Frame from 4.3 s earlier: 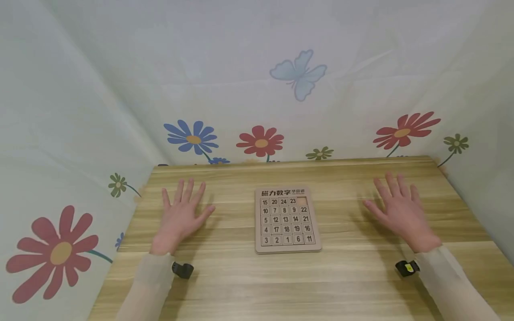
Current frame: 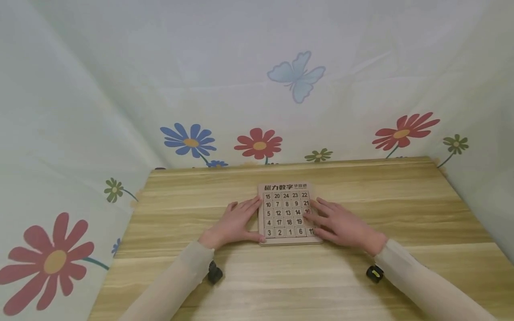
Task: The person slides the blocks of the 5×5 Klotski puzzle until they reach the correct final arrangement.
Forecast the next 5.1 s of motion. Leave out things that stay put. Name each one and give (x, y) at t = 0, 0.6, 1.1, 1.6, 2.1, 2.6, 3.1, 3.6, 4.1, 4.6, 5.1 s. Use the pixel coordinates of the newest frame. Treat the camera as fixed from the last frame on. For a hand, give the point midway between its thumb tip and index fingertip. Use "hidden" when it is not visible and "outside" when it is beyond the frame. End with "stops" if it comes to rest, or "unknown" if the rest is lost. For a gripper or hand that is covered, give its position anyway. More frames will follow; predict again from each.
number 11 tile: (311, 231) (310, 221) (310, 221) hidden hidden hidden hidden hidden hidden hidden hidden
number 1 tile: (290, 232) (290, 232) (290, 232) (290, 232) (300, 232) stops
number 2 tile: (279, 233) (279, 233) (279, 233) (279, 233) (279, 233) (290, 233) stops
number 3 tile: (269, 233) (269, 233) (269, 233) (269, 233) (269, 233) (269, 233) (278, 233) stops
number 4 tile: (269, 223) (269, 223) (269, 223) (269, 223) (269, 223) (269, 223) (269, 223) (270, 224) (270, 233) stops
number 5 tile: (268, 213) (268, 213) (268, 213) (268, 213) (268, 213) (268, 213) (268, 213) (268, 213) (269, 217) (270, 224) (270, 224)
right hand: (303, 223) (302, 232) (307, 234) (293, 237) (297, 237) (291, 237) (278, 239) (270, 234) (266, 224) (265, 217) (263, 211)

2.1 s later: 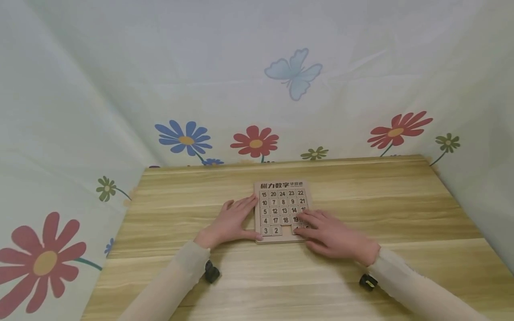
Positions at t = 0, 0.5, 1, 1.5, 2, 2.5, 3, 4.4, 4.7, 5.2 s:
number 2 tile: (276, 231) (287, 230) stops
number 3 tile: (266, 231) (266, 231) (275, 231) stops
number 4 tile: (265, 221) (265, 221) (265, 221) (266, 222) (267, 232) stops
number 5 tile: (265, 211) (265, 211) (265, 211) (265, 211) (265, 215) (266, 222) stops
number 10 tile: (264, 202) (264, 202) (264, 202) (264, 202) (264, 202) (265, 205) (265, 212) stops
right hand: (293, 235) (287, 235) (275, 237) (267, 232) (263, 222) (262, 216) (260, 210) (270, 201) (277, 199) (280, 204)

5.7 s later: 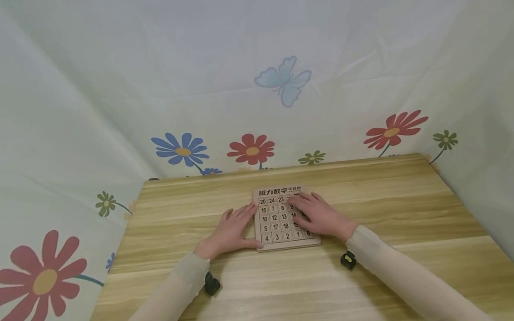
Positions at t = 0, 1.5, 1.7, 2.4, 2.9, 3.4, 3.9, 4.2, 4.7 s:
right hand: (285, 207) (302, 223) (303, 221) (307, 229) (300, 239) (299, 239) (300, 241) (292, 241) (289, 243)

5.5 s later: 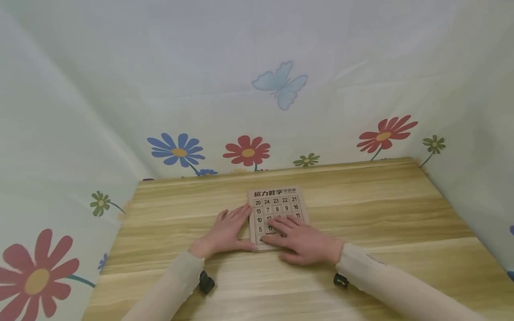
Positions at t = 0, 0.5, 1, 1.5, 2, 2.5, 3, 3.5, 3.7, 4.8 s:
right hand: (265, 244) (274, 239) (262, 242) (256, 230) (258, 238) (257, 221) (257, 214) (258, 218) (261, 213) (264, 208)

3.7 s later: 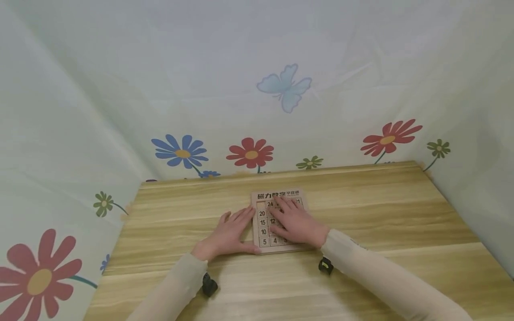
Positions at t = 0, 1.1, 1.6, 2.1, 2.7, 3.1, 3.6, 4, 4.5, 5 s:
right hand: (264, 216) (267, 211) (281, 207) (277, 208) (282, 209) (292, 219) (292, 214) (297, 225) stops

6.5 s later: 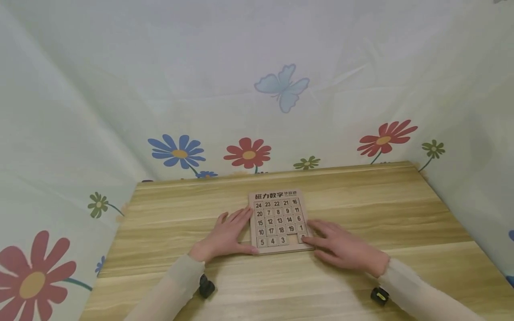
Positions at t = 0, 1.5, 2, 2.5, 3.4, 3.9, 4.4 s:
number 4 tile: (272, 242) (282, 241) (283, 240) hidden hidden hidden hidden
number 5 tile: (262, 243) (262, 243) (272, 241) hidden hidden hidden (273, 242)
number 10 tile: (261, 232) (261, 232) (261, 232) (262, 234) (262, 243) stops
right hand: (300, 244) (278, 246) (272, 245) (263, 241) (261, 237) (259, 224) (257, 216)

